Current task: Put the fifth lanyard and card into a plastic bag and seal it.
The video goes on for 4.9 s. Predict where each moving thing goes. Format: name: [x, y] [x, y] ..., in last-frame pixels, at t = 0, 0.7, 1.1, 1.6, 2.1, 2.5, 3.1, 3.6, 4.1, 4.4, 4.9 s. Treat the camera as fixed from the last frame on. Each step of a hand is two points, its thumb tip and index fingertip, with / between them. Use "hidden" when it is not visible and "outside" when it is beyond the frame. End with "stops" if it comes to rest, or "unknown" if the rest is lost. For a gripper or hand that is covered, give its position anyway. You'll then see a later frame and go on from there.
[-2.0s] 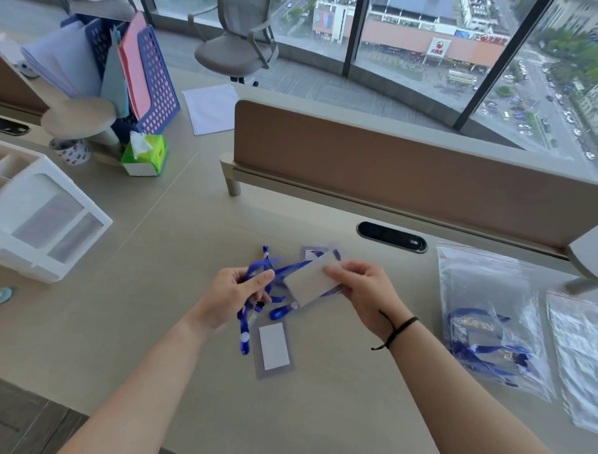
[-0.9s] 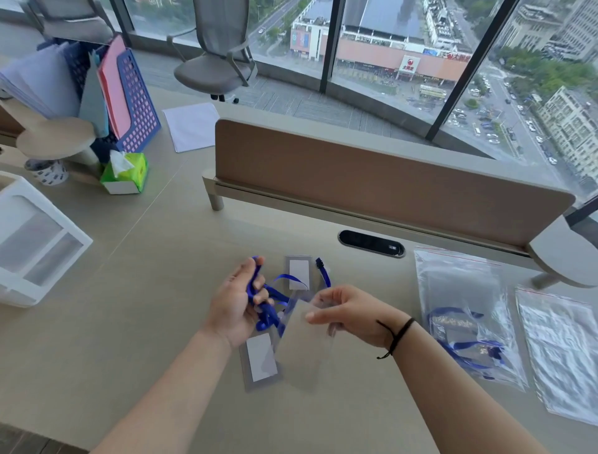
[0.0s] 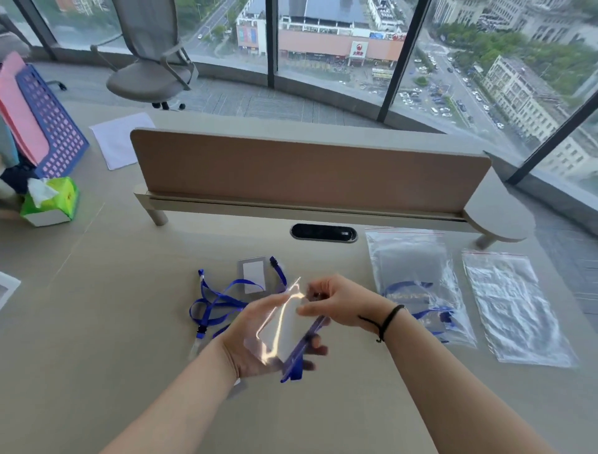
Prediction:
white card in clear holder: [281, 330] [456, 300] [502, 290] [486, 279] [501, 276] [548, 255] [554, 262] [553, 298] [566, 310] [560, 305] [586, 295]
blue lanyard: [297, 360] [487, 314] [522, 274] [505, 261] [525, 259] [577, 235] [586, 239] outside outside [591, 306] outside
clear zip bag: [516, 307] [516, 307] [516, 307] [502, 320] [511, 323] [520, 330] [534, 333] [551, 330] [550, 322] [542, 316] [573, 290]
left hand: [303, 298]/[329, 316] [473, 294]/[475, 287] [512, 286]/[497, 279] [487, 270]/[494, 266] [504, 267]/[516, 262] [542, 252]/[557, 237] [549, 263]/[560, 244] [564, 285]/[564, 291] [548, 287]/[534, 287] [552, 290]/[555, 290] [562, 252]/[527, 241]
right hand: [298, 311]/[300, 310] [465, 293]/[461, 274] [522, 271]/[515, 267] [518, 260]/[501, 243] [518, 269]/[509, 268] [541, 287]/[543, 289] [560, 298]/[561, 297] [566, 291]/[563, 291] [588, 290]/[589, 291] [590, 300]/outside outside

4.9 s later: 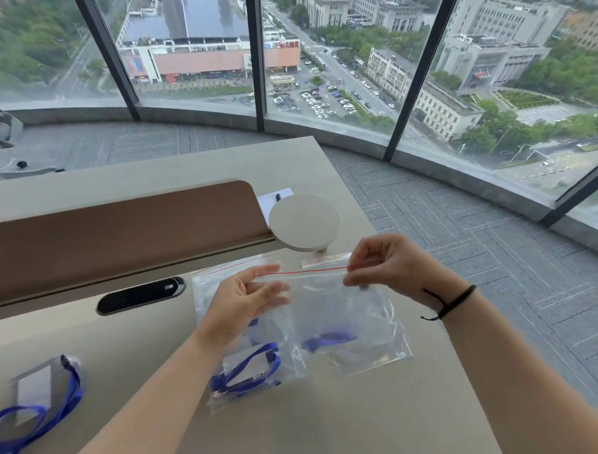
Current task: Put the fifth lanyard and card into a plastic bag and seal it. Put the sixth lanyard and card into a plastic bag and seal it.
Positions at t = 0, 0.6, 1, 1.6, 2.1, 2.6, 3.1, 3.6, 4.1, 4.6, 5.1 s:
white card in clear holder: [322, 321] [255, 325] [242, 331] [198, 358] [225, 351] [250, 353] [243, 361] [243, 361] [243, 361] hidden hidden
blue lanyard: [328, 341] [266, 342] [256, 347] [214, 370] [215, 346] [228, 350] [232, 346] [232, 346] [232, 346] hidden hidden
clear zip bag: [327, 311] [257, 312] [240, 321] [206, 317] [231, 318] [235, 325] [241, 326] stops
blue lanyard: [14, 426] [14, 426] [14, 426] [14, 426] [14, 426] [14, 426] [14, 426] [14, 426] [14, 426] [14, 426] outside
left hand: [286, 282]/[280, 267] [245, 285]/[248, 280] [252, 288]/[250, 292] [143, 313]/[169, 305] [197, 317]/[202, 320] [206, 322]/[192, 287] [221, 317]/[211, 294] [233, 328]/[221, 304] [217, 334]/[207, 311] [91, 402]/[103, 390] outside
right hand: [345, 285]/[354, 275] [277, 284]/[280, 270] [245, 285]/[257, 281] [248, 242]/[266, 254] [258, 250]/[265, 255] [268, 312]/[264, 303] [237, 321]/[237, 297] [234, 324]/[236, 299] [217, 321]/[224, 289] [123, 375]/[128, 364] outside

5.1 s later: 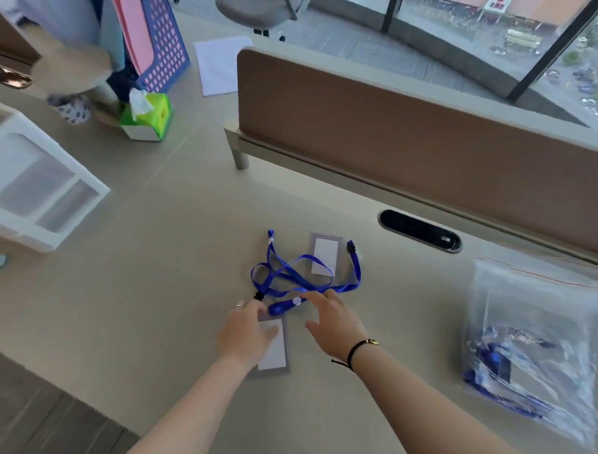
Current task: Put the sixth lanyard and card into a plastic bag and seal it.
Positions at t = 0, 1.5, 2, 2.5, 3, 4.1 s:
white card in clear holder: [272, 345] [318, 330] [296, 303] [352, 281] [488, 300] outside
blue lanyard: [280, 288] [327, 249] [358, 249] [332, 292] [433, 298] outside
left hand: [276, 325]/[268, 312] [327, 321]/[320, 319] [305, 268]/[296, 286] [326, 259]/[358, 274] [480, 312]/[477, 317] outside
right hand: [308, 319]/[301, 293] [323, 247]/[324, 257] [404, 246]/[395, 252] [343, 319]/[354, 329] [511, 352]/[514, 369] outside

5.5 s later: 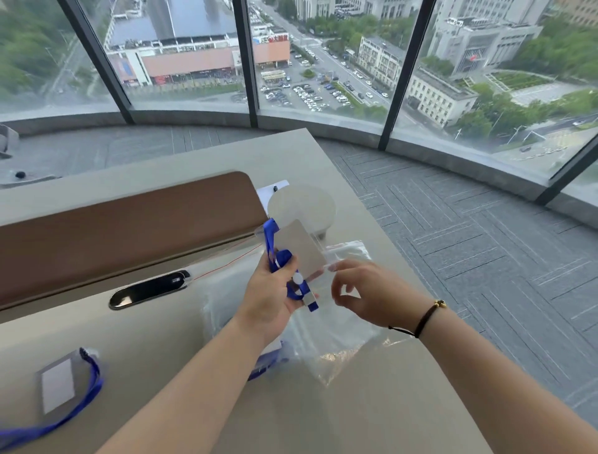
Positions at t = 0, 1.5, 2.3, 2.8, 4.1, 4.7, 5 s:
white card in clear holder: [301, 249] [268, 391] [244, 416] [235, 416] [229, 402] [230, 394] [231, 392]
blue lanyard: [283, 265] [274, 431] outside outside [231, 450] [228, 436] [233, 432]
clear zip bag: [332, 328] [272, 384] [239, 389] [234, 387] [225, 381] [227, 373] [236, 363]
left hand: [296, 257]/[299, 242] [263, 351]/[255, 354] [199, 371]/[189, 369] [246, 343]/[244, 336] [239, 321]/[234, 321] [198, 339]/[194, 348] [180, 342]/[179, 350]
right hand: [335, 297]/[336, 303] [297, 349]/[309, 338] [290, 364]/[298, 354] [251, 347]/[258, 326] [243, 336]/[249, 337] [267, 322]/[271, 323] [275, 306]/[286, 310]

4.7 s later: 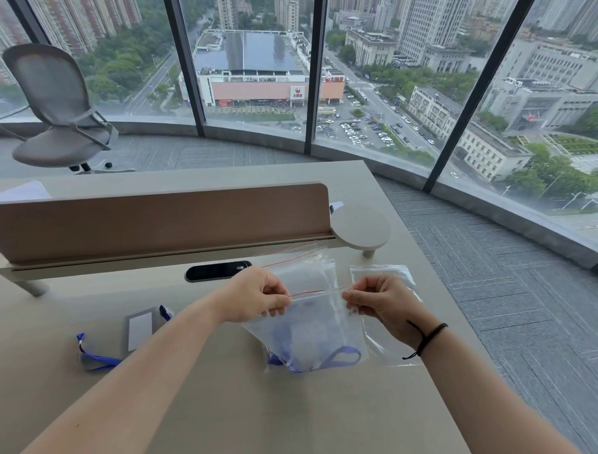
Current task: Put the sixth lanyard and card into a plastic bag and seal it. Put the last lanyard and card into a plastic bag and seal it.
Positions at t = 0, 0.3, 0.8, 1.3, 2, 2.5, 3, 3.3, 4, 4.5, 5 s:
white card in clear holder: [311, 344] [312, 343] [303, 339] [309, 332] [299, 318] [299, 333] [299, 327] stops
blue lanyard: [325, 359] [331, 355] [317, 352] [326, 339] [309, 326] [311, 341] stops
clear zip bag: [308, 330] [317, 323] [307, 317] [319, 312] [306, 296] [307, 307] stops
blue lanyard: [105, 360] [105, 360] [105, 360] [105, 360] [105, 360] [105, 360] [105, 360] [105, 360] [105, 360] [52, 322] [11, 297]
left hand: [286, 301]/[285, 306] [272, 301]/[271, 306] [252, 289]/[248, 297] [280, 282]/[276, 274] [270, 248]/[265, 241] [303, 298]/[300, 278] [305, 306]/[295, 288] [306, 305]/[296, 287] [181, 329]/[172, 314] [118, 369]/[119, 353] [92, 333]/[98, 332]
right hand: [344, 297]/[349, 298] [354, 285]/[362, 290] [347, 276]/[352, 281] [338, 265]/[340, 267] [333, 249]/[333, 251] [325, 251]/[332, 250] [308, 302]/[308, 285] [307, 301]/[310, 281] [209, 313]/[215, 298] [155, 328]/[164, 330] [147, 329]/[151, 316]

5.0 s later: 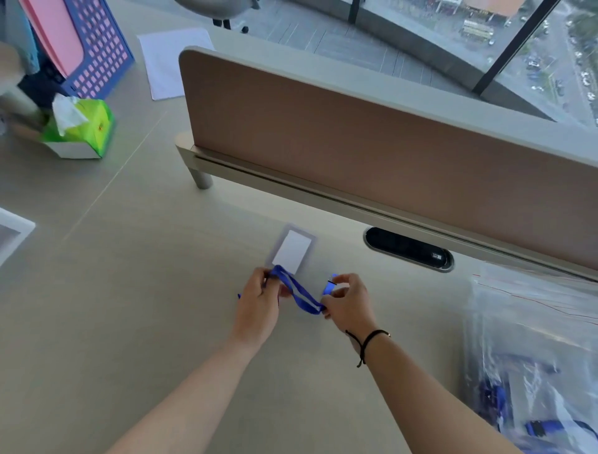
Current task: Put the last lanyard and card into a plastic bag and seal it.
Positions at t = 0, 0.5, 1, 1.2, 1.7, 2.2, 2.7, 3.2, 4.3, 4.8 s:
white card in clear holder: [292, 251] [292, 251] [287, 244] [298, 264] [318, 296] [348, 321] [494, 382] outside outside outside
blue lanyard: [297, 292] [240, 283] [257, 275] [277, 267] [294, 284] [335, 294] [455, 335] outside outside outside
left hand: [272, 282]/[282, 286] [226, 263]/[234, 265] [276, 263]/[259, 273] [298, 294]/[272, 274] [302, 330]/[280, 290] [334, 295]/[333, 292] [511, 383]/[456, 306] outside outside outside
right hand: [328, 302]/[332, 284] [288, 262]/[295, 258] [296, 279]/[286, 261] [311, 298]/[298, 270] [319, 299]/[340, 287] [359, 300]/[349, 302] [485, 352]/[476, 341] outside outside outside

